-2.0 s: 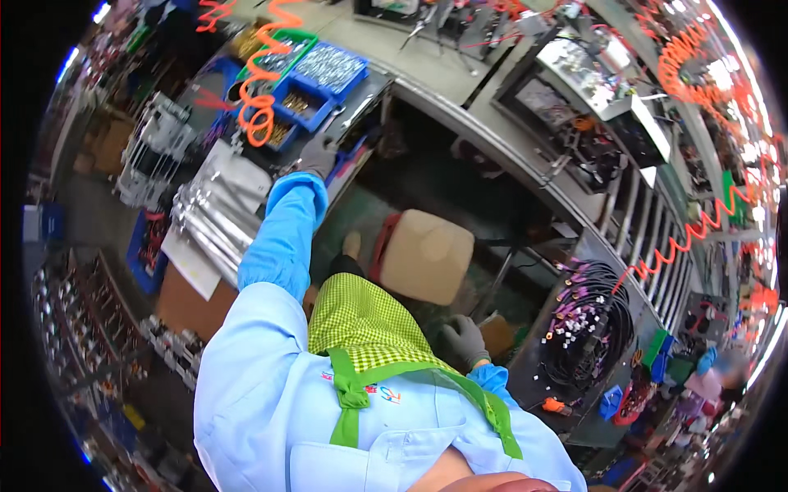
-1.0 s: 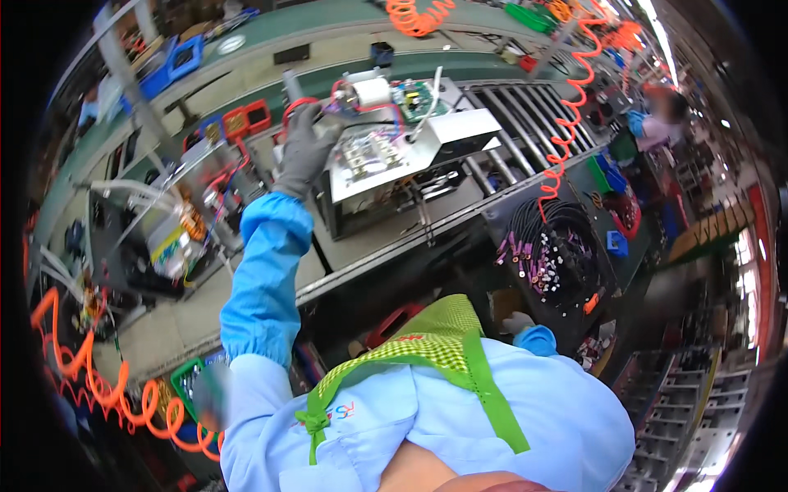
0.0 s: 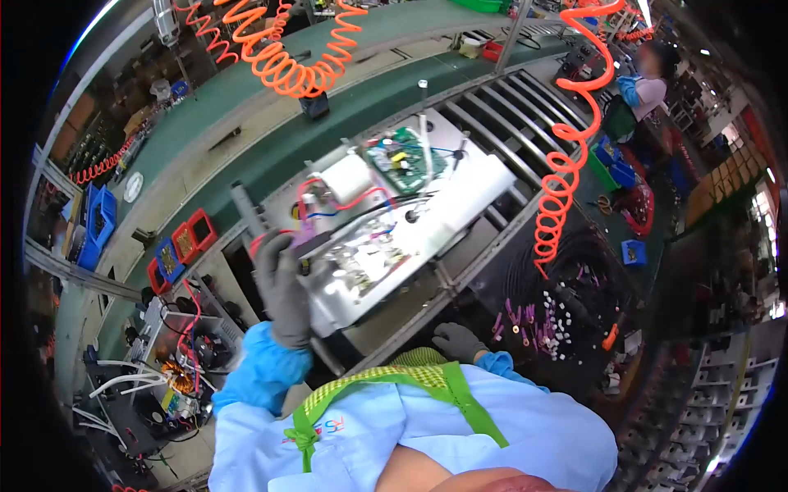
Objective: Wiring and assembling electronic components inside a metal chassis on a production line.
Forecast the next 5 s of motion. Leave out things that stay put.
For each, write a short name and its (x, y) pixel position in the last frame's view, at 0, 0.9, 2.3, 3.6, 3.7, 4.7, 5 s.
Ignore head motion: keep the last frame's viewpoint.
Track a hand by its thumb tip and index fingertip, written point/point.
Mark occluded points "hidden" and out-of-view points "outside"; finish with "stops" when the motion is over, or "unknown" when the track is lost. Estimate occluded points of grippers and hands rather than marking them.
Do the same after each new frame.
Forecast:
chassis with white top plate and green circuit board: (382, 228) (519, 151) stops
open metal chassis with copper coil and fan: (160, 375) (160, 375) (222, 338) (266, 339) (263, 330) (277, 312) (281, 331)
grey-green pallet board: (191, 443) (191, 443) (286, 381) (334, 410) (331, 404) (336, 392) (336, 392)
thin blue wire: hidden hidden (283, 283) (283, 283) (283, 283) (283, 283) (309, 281)
left hand: (286, 255)/(289, 241) (425, 249)/(418, 227) (300, 361)/(290, 363) (190, 381)/(167, 387) (180, 373)/(156, 379) (197, 389)/(187, 387) (185, 387)/(179, 386)
right hand: (435, 341)/(437, 335) (470, 392)/(472, 392) (450, 375)/(451, 375) (357, 267)/(359, 246) (352, 259)/(356, 236) (357, 240)/(351, 212) (336, 259)/(316, 244)

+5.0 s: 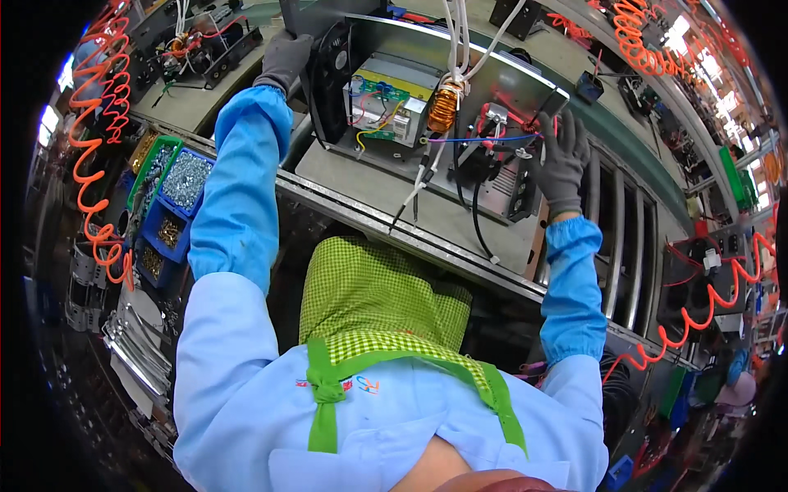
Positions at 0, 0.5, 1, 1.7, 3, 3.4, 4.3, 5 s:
open metal chassis with copper coil and fan: (437, 111) (419, 107) (425, 101) stops
thin blue wire: (486, 139) (574, 126) hidden hidden hidden hidden hidden hidden
left hand: (308, 32)/(300, 34) (285, 35)/(275, 35) (293, 46)/(261, 34) (428, 161)/(404, 132) (395, 162)/(383, 163) (403, 154)/(397, 162) (503, 147)/(517, 142) (473, 138)/(479, 128)
right hand: (536, 149)/(553, 114) (607, 105)/(599, 109) (582, 94)/(575, 83) (459, 144)/(461, 143) (399, 210)/(409, 207) (415, 205)/(414, 183) (471, 218)/(480, 200) (493, 206)/(497, 198)

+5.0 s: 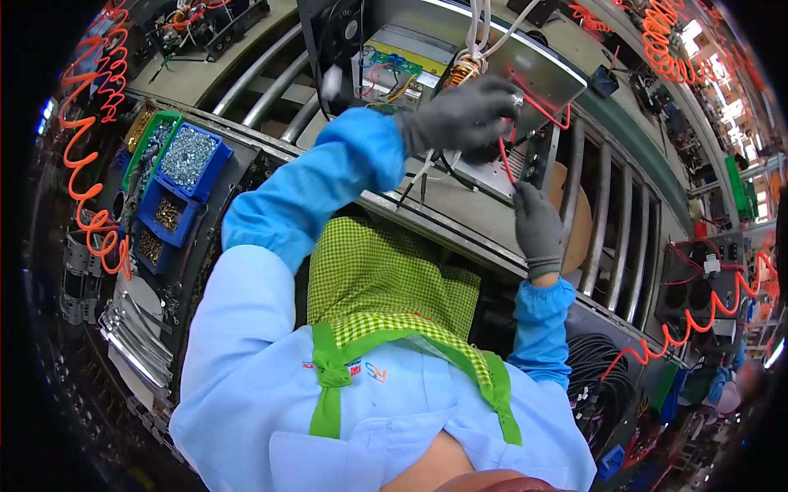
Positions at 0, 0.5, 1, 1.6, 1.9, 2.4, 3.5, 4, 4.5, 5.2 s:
red-handled brush: hidden hidden hidden (82, 245) (82, 245) (82, 245) (63, 246) (93, 235) (102, 250) (105, 246)
pneumatic screwdriver with orange coiled hose: hidden hidden hidden (134, 193) (134, 193) (139, 211) (158, 160) stops
left hand: (506, 126)/(511, 117) (470, 173)/(476, 168) (352, 199)/(353, 182) (89, 268)/(90, 268) (109, 227)/(109, 228) (138, 224)/(139, 208) (74, 233)/(72, 230) (103, 225)/(103, 223) (111, 236)/(110, 234) (112, 245)/(109, 240)
right hand: (516, 195)/(519, 187) (544, 103)/(530, 104) (537, 146)/(542, 134) (528, 126)/(530, 121) (543, 145)/(551, 132) (548, 158)/(559, 154) (549, 149)/(559, 134) (546, 155)/(568, 134) stops

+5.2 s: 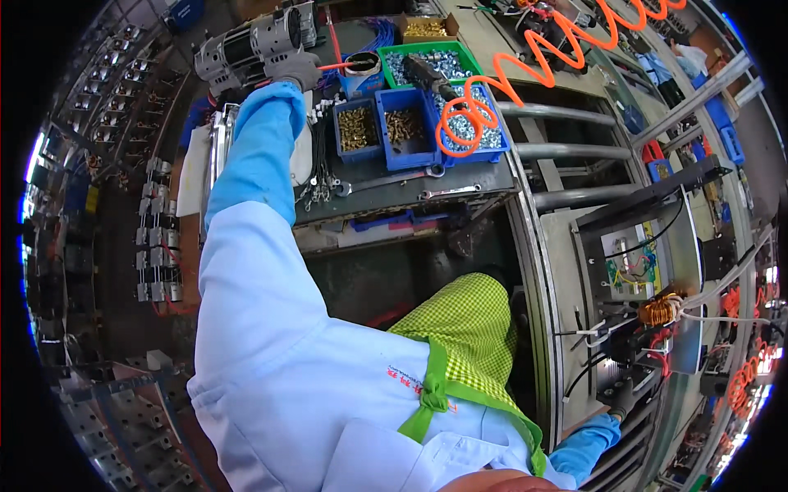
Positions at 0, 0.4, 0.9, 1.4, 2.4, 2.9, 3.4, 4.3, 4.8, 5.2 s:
red-handled brush: (323, 68) (328, 72) (359, 82) (545, 372) (594, 382) (593, 378) (594, 378) (530, 353) (331, 99) (328, 48)
left hand: (317, 71)/(317, 64) (323, 77)/(321, 72) (327, 99)/(332, 89) (525, 367)/(530, 360) (594, 389)/(592, 389) (593, 382)/(593, 380) (594, 385)/(593, 382) (517, 358)/(517, 349) (312, 97)/(313, 96) (326, 45)/(321, 40)
right hand: (627, 383)/(647, 376) (633, 382)/(656, 379) (633, 377)/(638, 377) (620, 371)/(627, 378) (623, 365)/(627, 374) (622, 362)/(627, 371) (623, 360)/(627, 370) (619, 354)/(623, 359) (623, 377)/(629, 372) (599, 397)/(603, 395)

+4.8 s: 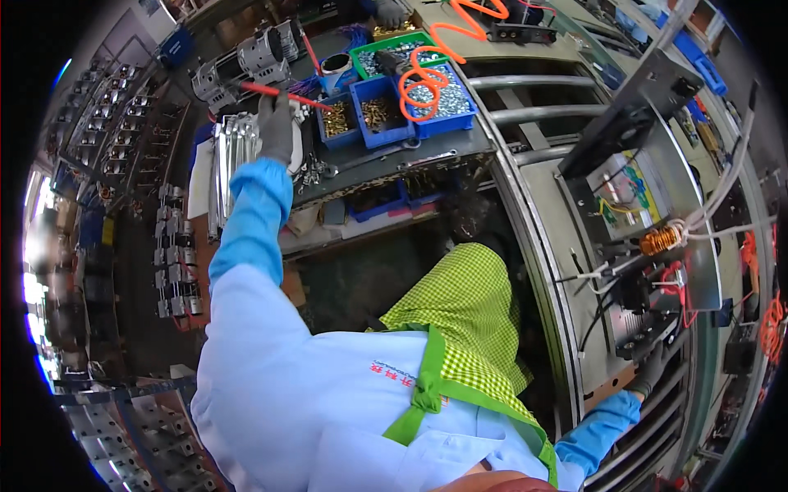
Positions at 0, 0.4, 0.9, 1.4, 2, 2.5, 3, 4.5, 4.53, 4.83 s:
red-handled brush: (286, 95) (284, 56) (295, 62) stops
thin black wire with white connector: hidden hidden hidden hidden hidden hidden hidden (277, 113) (277, 114) (469, 134)
left hand: (274, 99)/(278, 99) (285, 55)/(281, 52) (323, 78)/(312, 76) (372, 103)/(373, 102) (406, 96)/(404, 87) (451, 70)/(460, 63) (437, 56)/(442, 45) (251, 113)/(256, 116) (261, 112)/(262, 114) (463, 119)/(473, 135)
right hand: (653, 336)/(659, 330) (625, 359)/(630, 356) (579, 307)/(586, 297) (536, 284)/(543, 272) (472, 265)/(458, 261) (503, 297)/(497, 290) (513, 296)/(504, 292) (518, 302)/(510, 302) (518, 302)/(511, 304) (517, 281)/(520, 262)

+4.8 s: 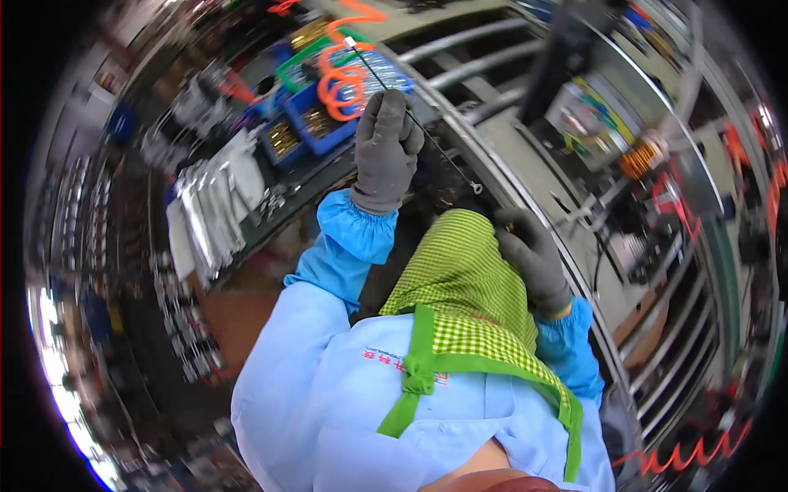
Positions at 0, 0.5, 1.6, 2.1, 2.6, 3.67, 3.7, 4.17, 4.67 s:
thin black wire with white connector: (406, 111) (595, 178) (643, 201) (642, 193) (642, 190) (700, 226) (699, 225) (683, 210) (609, 220)
left hand: (395, 99)/(410, 110) (622, 279)/(618, 276) (670, 248)/(666, 248) (663, 249)/(664, 245) (665, 239)/(666, 227) (678, 219)/(672, 205) (677, 218)/(671, 204) (669, 215)/(667, 196) (612, 230)/(612, 226)
right hand: (500, 241)/(499, 221) (617, 282)/(610, 275) (675, 269)/(680, 264) (671, 265)/(675, 259) (670, 255)/(663, 244) (662, 227)/(650, 217) (662, 227)/(650, 217) (649, 215)/(639, 207) (647, 212)/(637, 202)

